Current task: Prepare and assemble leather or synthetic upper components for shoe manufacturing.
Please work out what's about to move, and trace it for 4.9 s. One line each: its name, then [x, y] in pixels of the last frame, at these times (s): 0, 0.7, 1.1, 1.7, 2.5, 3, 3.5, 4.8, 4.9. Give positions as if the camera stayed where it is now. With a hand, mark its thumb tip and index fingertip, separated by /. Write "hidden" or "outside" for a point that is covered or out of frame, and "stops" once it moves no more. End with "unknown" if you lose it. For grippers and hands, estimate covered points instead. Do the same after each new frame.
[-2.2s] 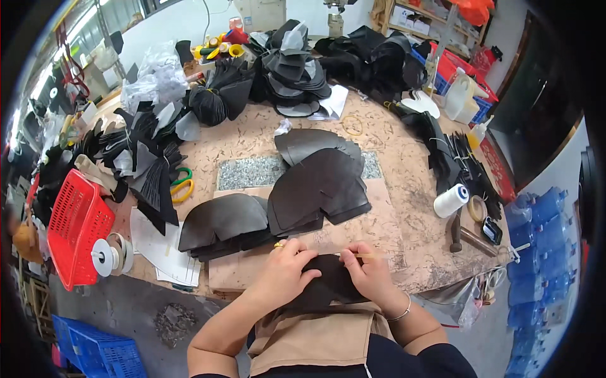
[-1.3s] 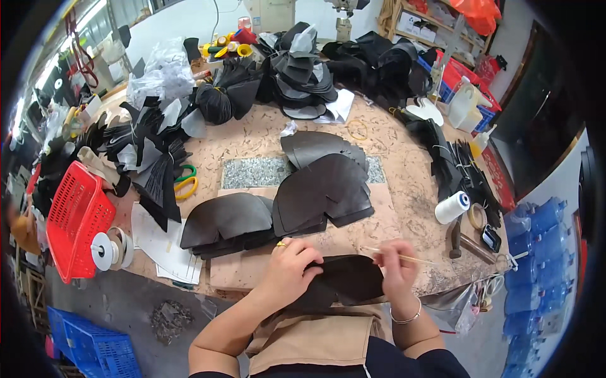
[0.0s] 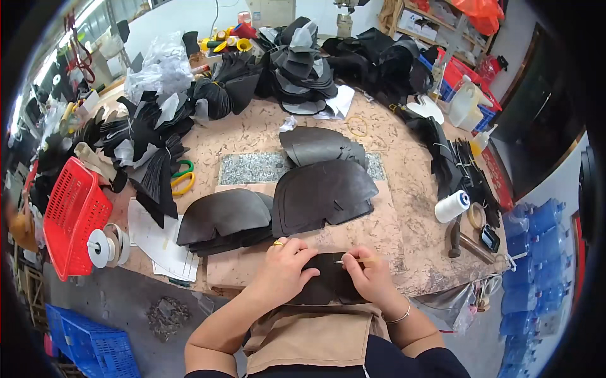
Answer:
thin marking pen: [358, 261] [375, 262] [361, 257] [379, 256] [361, 256] [359, 258] [417, 257] [421, 254] [431, 252]
black leather piece: hidden hidden hidden hidden hidden hidden [330, 275] [338, 271] [340, 229]
left hand: [315, 272]/[315, 254] [322, 250]/[323, 235] [320, 277]/[319, 254] [322, 275]/[319, 256] [318, 268]/[319, 250] [320, 267]/[320, 250] [302, 164]/[296, 152] [324, 254]/[320, 247] [322, 222]/[319, 216]
right hand: [346, 258]/[346, 260] [353, 257]/[353, 257] [342, 255]/[344, 254] [365, 250]/[362, 253] [345, 254]/[346, 252] [346, 255]/[347, 256] [414, 245]/[407, 247] [410, 246]/[406, 248] [434, 246]/[428, 247]

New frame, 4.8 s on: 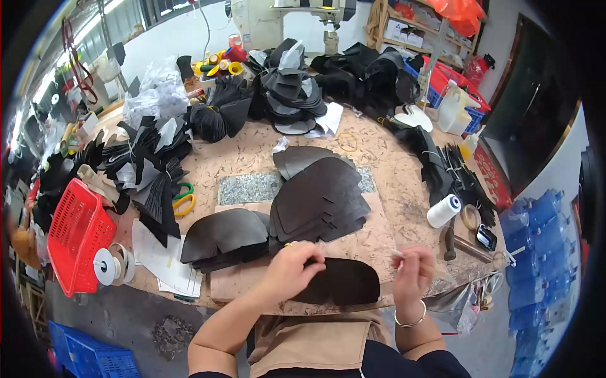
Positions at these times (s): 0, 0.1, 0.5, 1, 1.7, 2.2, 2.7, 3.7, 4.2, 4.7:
thin marking pen: [413, 259] [422, 256] [384, 260] [363, 259] [361, 261] [422, 253] [384, 263] [374, 238] [386, 234] [393, 254]
stack of black leather pieces: [225, 238] [225, 238] [225, 238] [225, 238] [225, 238] [225, 238] [225, 238] [225, 259] [274, 253] [333, 271]
black leather piece: [336, 281] [336, 241] [317, 196] [317, 196] [317, 196] hidden hidden hidden hidden hidden
black leather piece: hidden [335, 284] [346, 285] [338, 282] [338, 282] [329, 209] [332, 215] stops
left hand: [321, 266]/[317, 259] [317, 235]/[313, 230] [328, 288]/[338, 265] [331, 290]/[325, 266] [330, 288]/[325, 266] [321, 214]/[324, 205] [297, 177]/[299, 162] [196, 274]/[195, 247] [219, 269]/[225, 218] [312, 271]/[297, 239]
right hand: [402, 252]/[398, 254] [425, 251]/[419, 252] [368, 253]/[365, 255] [349, 255]/[349, 256] [346, 257]/[349, 260] [422, 244]/[419, 248] [380, 256]/[377, 260] [375, 229]/[369, 233] [389, 226]/[382, 228] [388, 248]/[383, 249]

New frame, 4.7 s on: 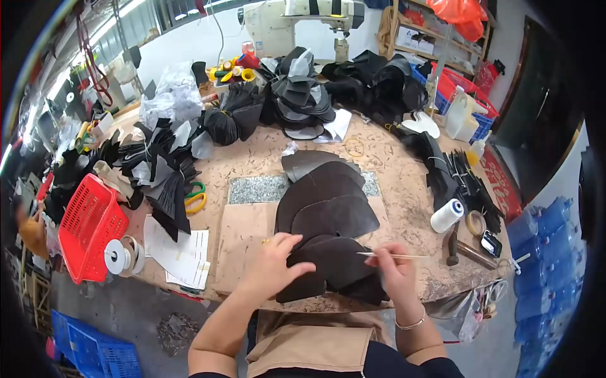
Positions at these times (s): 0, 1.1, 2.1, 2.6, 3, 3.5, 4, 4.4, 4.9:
thin marking pen: [391, 255] [358, 264] [390, 272] [357, 264] [356, 265] [357, 267] [405, 267] [357, 263] [355, 265]
black leather piece: [329, 266] [329, 285] [327, 206] [327, 206] [327, 206] [327, 206] hidden hidden hidden
black leather piece: hidden hidden [327, 285] [327, 285] [327, 285] [327, 285] [329, 201] [322, 200] [322, 200]
left hand: [313, 270]/[300, 239] [319, 289]/[309, 262] [305, 209]/[301, 200] [319, 275]/[317, 259] [318, 275]/[317, 260] [318, 274]/[318, 260] [311, 203]/[307, 193] [315, 275]/[313, 261] [317, 275]/[315, 261]
right hand: [386, 248]/[382, 250] [341, 259]/[342, 262] [384, 264]/[381, 267] [338, 261]/[340, 260] [337, 262]/[341, 260] [339, 264]/[341, 263] [401, 259]/[398, 257] [339, 260]/[340, 260] [338, 262]/[340, 262]

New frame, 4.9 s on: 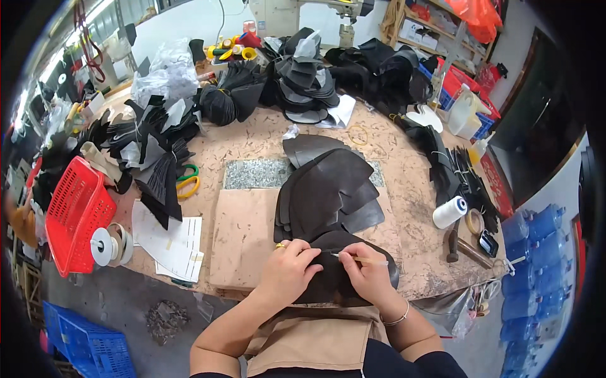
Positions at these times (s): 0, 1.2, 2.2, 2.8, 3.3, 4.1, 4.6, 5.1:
thin marking pen: [360, 259] [362, 256] [377, 256] [366, 249] [364, 252] [393, 255] [403, 252] [378, 259]
stack of black leather pieces: [336, 272] [336, 272] [336, 272] [336, 272] [336, 272] [336, 272] [353, 270] [345, 282]
black leather piece: hidden hidden [332, 271] [332, 271] [332, 271] [339, 268] [320, 193] [320, 193]
black leather piece: hidden hidden hidden hidden hidden hidden [349, 267] [347, 280]
left hand: [319, 267]/[318, 253] [321, 263]/[319, 250] [323, 227]/[322, 214] [321, 260]/[321, 243] [320, 259]/[321, 243] [324, 257]/[322, 249] [341, 246]/[350, 225] [337, 276]/[335, 251]
right hand: [343, 255]/[345, 255] [342, 252]/[344, 251] [362, 251]/[361, 250] [350, 243]/[350, 243] [347, 247]/[348, 245] [379, 246]/[374, 249] [397, 245]/[393, 244] [362, 255]/[363, 254]

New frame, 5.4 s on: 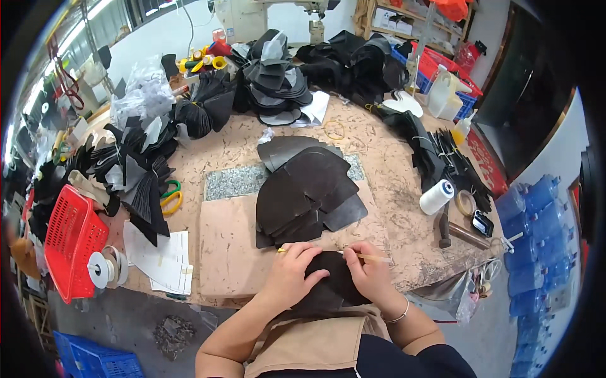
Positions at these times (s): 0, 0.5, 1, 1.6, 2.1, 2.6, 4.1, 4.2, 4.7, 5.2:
thin marking pen: [365, 256] [363, 256] [399, 253] [388, 246] [382, 246] [384, 250] [372, 257] [372, 257] [377, 254] [375, 251]
beige ankle boot: [89, 190] [89, 190] [89, 190] [89, 190] [92, 190] [94, 191] [189, 220] [188, 223] [183, 229] [177, 234]
black leather piece: [335, 278] [335, 278] [353, 263] [318, 188] stops
left hand: [324, 273]/[319, 251] [325, 271]/[320, 250] [332, 244]/[326, 237] [242, 193]/[232, 173] [82, 185]/[73, 177] [86, 182]/[81, 181] [144, 220]/[131, 201] [145, 229]/[133, 215] [147, 247]/[133, 237] [148, 252]/[134, 248]
right hand: [347, 251]/[349, 251] [349, 252]/[350, 253] [405, 245]/[401, 249] [376, 238]/[371, 242] [379, 238]/[377, 245] [380, 241]/[378, 248] [365, 252]/[364, 255] [366, 252]/[365, 254] [369, 248]/[367, 252] [372, 245]/[368, 249]

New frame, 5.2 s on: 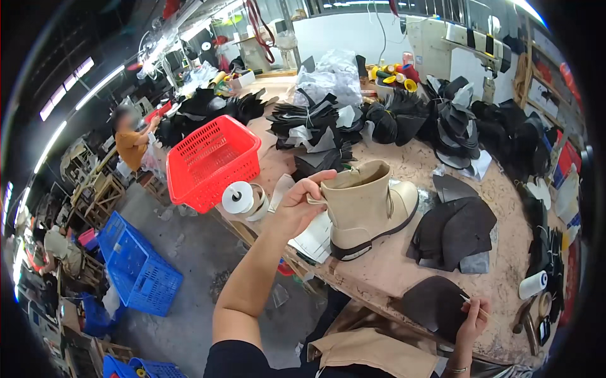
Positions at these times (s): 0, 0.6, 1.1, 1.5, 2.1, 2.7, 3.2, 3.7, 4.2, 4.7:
beige ankle boot: [367, 210] [368, 209] [372, 209] [370, 209] [369, 209] [275, 183] [279, 167] stops
left hand: [321, 210]/[314, 200] [315, 202]/[317, 198] [321, 187]/[320, 188] [325, 188]/[321, 166] [320, 192]/[329, 176] [247, 112]/[251, 109] [260, 167]/[257, 142] [436, 313]/[444, 296] stops
right hand: [476, 299]/[472, 302] [475, 301]/[471, 303] [474, 301]/[471, 304] [472, 302]/[470, 304] [471, 304]/[467, 307] [468, 306]/[466, 309] [470, 303]/[466, 306] [467, 298]/[465, 300] [466, 301]/[464, 305] [461, 305]/[461, 308]

